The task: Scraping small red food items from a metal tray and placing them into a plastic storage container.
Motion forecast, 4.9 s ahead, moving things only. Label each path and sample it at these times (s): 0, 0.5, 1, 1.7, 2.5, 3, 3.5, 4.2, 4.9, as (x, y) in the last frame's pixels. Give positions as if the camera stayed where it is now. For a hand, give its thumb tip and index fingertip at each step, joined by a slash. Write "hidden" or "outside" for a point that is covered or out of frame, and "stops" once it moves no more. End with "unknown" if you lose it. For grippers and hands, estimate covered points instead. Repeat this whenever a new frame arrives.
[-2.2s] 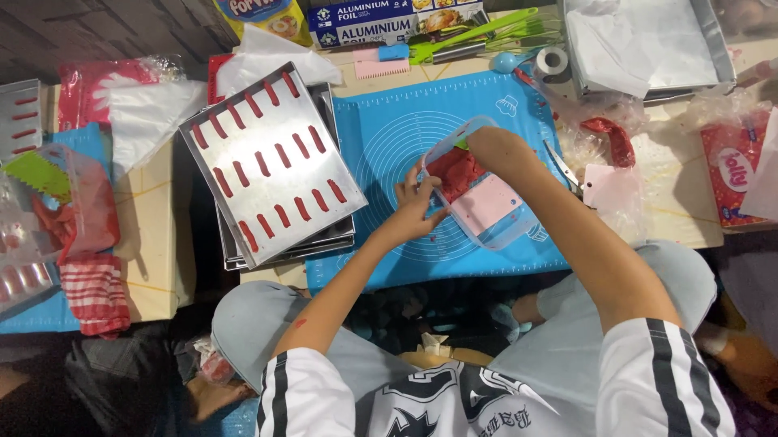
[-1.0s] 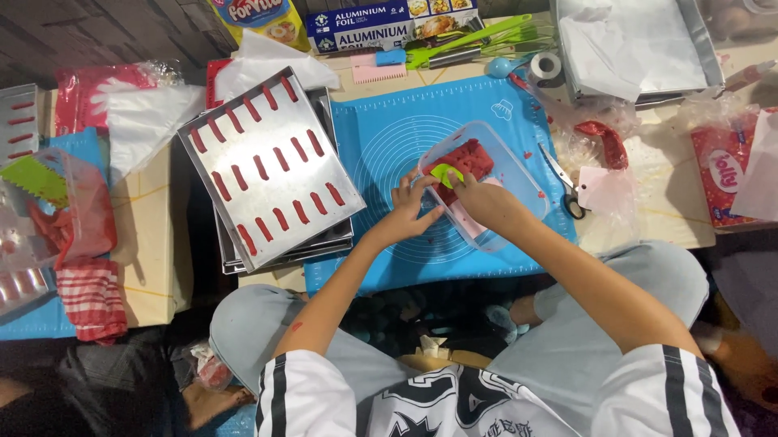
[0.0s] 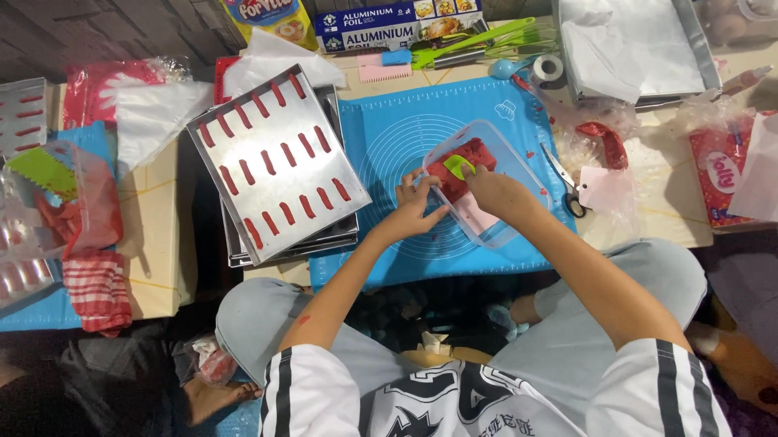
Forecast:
clear plastic container: (486, 183) (485, 183) (483, 171) (483, 155) stops
green silicone spatula: (459, 168) (480, 159) (497, 143) (438, 141) (449, 132) (439, 138) (460, 132) (471, 141) (504, 151)
red dough lump: (462, 166) (459, 170) (451, 164) (445, 171) (444, 164) (439, 168) (448, 165) stops
left hand: (452, 209)/(440, 188) (446, 207)/(434, 187) (452, 208)/(447, 196) (424, 203)/(429, 188) (422, 193)/(428, 188) (421, 194)/(429, 191) (425, 193)/(427, 190) stops
right hand: (488, 187)/(469, 166) (495, 161)/(490, 157) (517, 148)/(504, 140) (465, 157)/(448, 144) (469, 134)/(463, 134) (459, 152)/(455, 148) (474, 135)/(472, 139) (488, 149)/(486, 158) (516, 150)/(529, 161)

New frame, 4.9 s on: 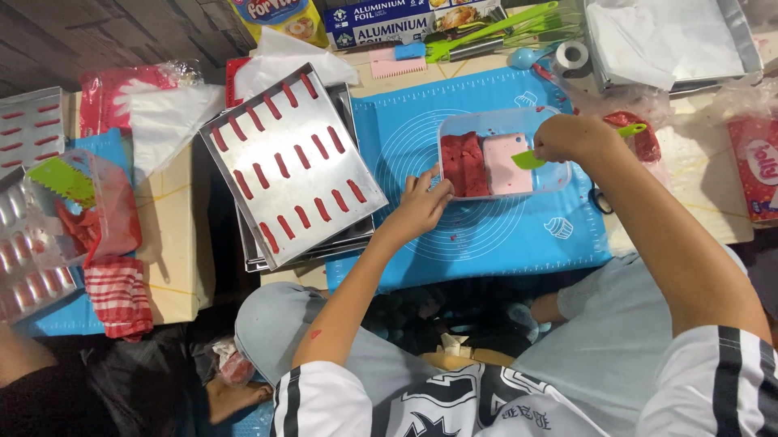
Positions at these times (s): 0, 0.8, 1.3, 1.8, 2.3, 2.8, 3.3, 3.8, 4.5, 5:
green silicone spatula: (532, 158) (591, 128) (588, 158) stops
pink dough scraper: (507, 164) (507, 164) (507, 164) (511, 164) (511, 164) (506, 158) (484, 145) (480, 150) (506, 157) (506, 158)
left hand: (447, 196)/(450, 195) (448, 196)/(452, 194) (452, 197)/(451, 197) (452, 197)/(451, 197) (453, 194)/(457, 171) (452, 196)/(442, 154) (451, 195)/(442, 153) (453, 196)/(443, 154) (458, 193)/(447, 148) (458, 194)/(450, 151)
right hand: (539, 150)/(553, 161) (605, 153)/(593, 139) (532, 155)/(540, 145) (511, 151)/(523, 134) (519, 158)/(535, 157) (510, 155)/(520, 167) (487, 163)/(486, 144) (498, 173)/(494, 145) (512, 152)/(529, 156) (508, 150)/(520, 156)

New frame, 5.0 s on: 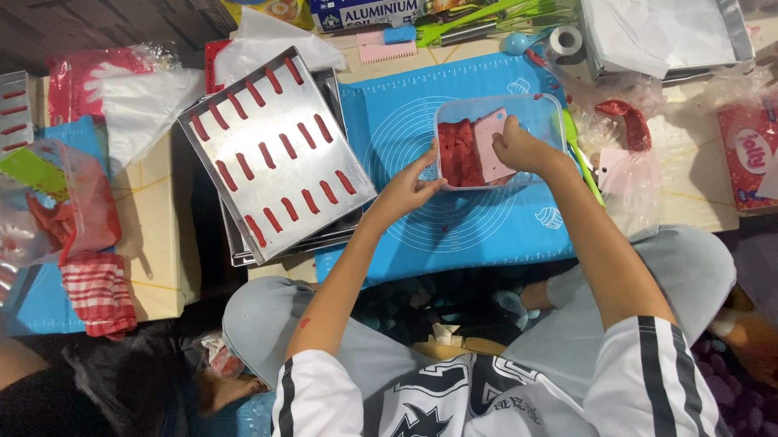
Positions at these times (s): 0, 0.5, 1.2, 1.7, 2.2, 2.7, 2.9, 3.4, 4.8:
clear plastic container: (500, 142) (500, 142) (493, 140) (495, 169) (469, 187) (492, 166) (500, 166) (493, 165) (494, 164)
pink dough scraper: (492, 146) (464, 127) (489, 124) (493, 158) (501, 157) (513, 148) (513, 145) (488, 147) (469, 139)
red dough lump: (458, 153) (448, 152) (455, 152) (458, 162) (452, 169) (466, 152) (468, 150) (461, 153) (459, 155)
left hand: (446, 183)/(437, 139) (446, 183)/(436, 141) (446, 184)/(434, 143) (446, 189)/(440, 180) (419, 158)/(428, 141) (444, 176)/(440, 139) (452, 178)/(441, 149) (426, 209)/(443, 171) (423, 200)/(448, 171)
right hand: (497, 137)/(509, 143) (463, 148)/(466, 134) (502, 122)/(509, 113) (510, 158)/(497, 157) (525, 143)/(523, 143) (524, 140)/(517, 112) (520, 141)/(513, 116) (494, 142)/(489, 121) (480, 138)/(473, 127)

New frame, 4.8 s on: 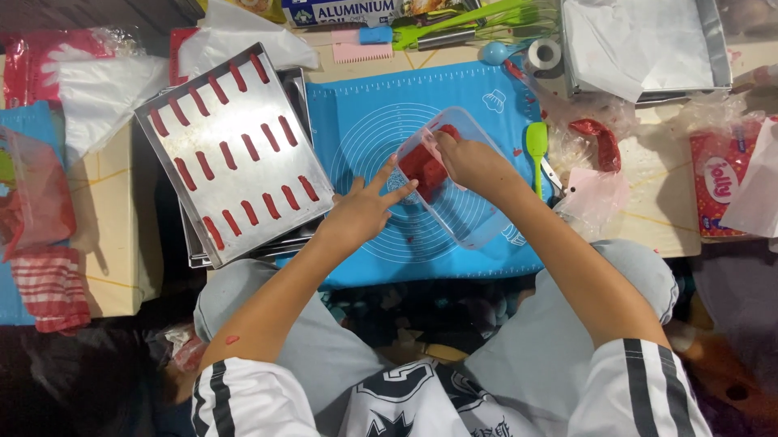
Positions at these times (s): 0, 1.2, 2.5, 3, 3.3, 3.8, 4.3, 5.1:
pink dough scraper: (435, 151) (429, 144) (460, 144) (430, 149) (427, 164) (423, 164) stops
left hand: (385, 210)/(412, 182) (393, 224)/(413, 177) stops
right hand: (446, 150)/(440, 138) (447, 157)/(442, 142) (466, 138)/(471, 133) (467, 151)/(450, 147) (456, 156)/(439, 151) (448, 159)/(435, 151) (433, 155)/(432, 154) (431, 165)/(424, 168)

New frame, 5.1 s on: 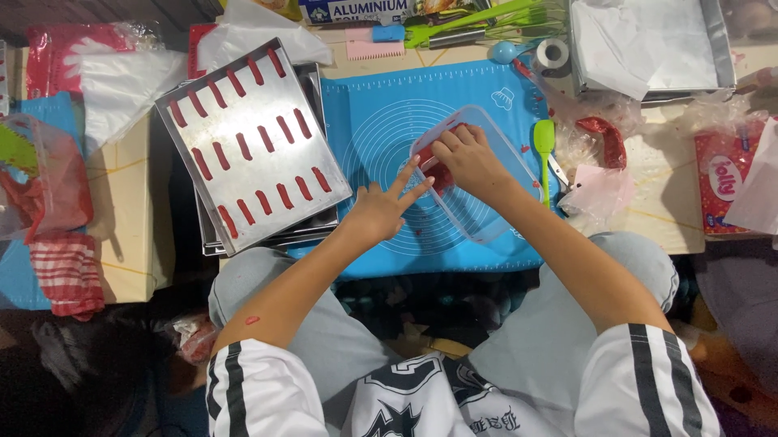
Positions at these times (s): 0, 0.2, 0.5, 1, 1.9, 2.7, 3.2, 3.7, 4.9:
pink dough scraper: (430, 161) (430, 161) (429, 162) (437, 165) (433, 162) (465, 130) (460, 167) (458, 170) (458, 162)
red dough lump: (439, 168) (439, 167) (438, 169) (439, 159) (437, 166) (447, 149) stops
right hand: (441, 157)/(433, 160) (443, 156)/(433, 157) (443, 159)/(433, 155) (460, 158)/(435, 154) (449, 172)/(430, 161) (487, 131)/(483, 131) (488, 183)/(486, 169) (488, 185)/(459, 172) (488, 173)/(460, 166)

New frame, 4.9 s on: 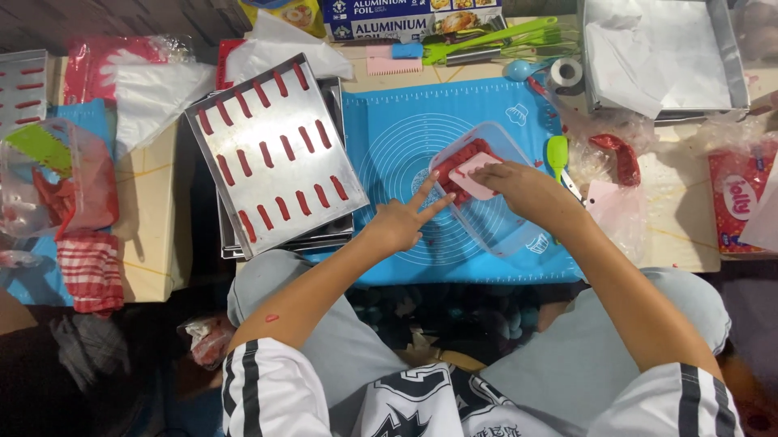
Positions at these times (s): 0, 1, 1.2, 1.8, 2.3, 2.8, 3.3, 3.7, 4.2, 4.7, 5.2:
red dough lump: (461, 163) (466, 153) (472, 148) stops
right hand: (505, 186)/(477, 179) (492, 190)/(458, 170) (495, 199)/(468, 174) (491, 202)/(479, 187) (492, 200)/(489, 195) (531, 150)/(535, 147) (494, 149)/(485, 143) (514, 151)/(506, 157) (517, 196)/(511, 190) (510, 202)/(505, 192) (498, 209)/(493, 203)

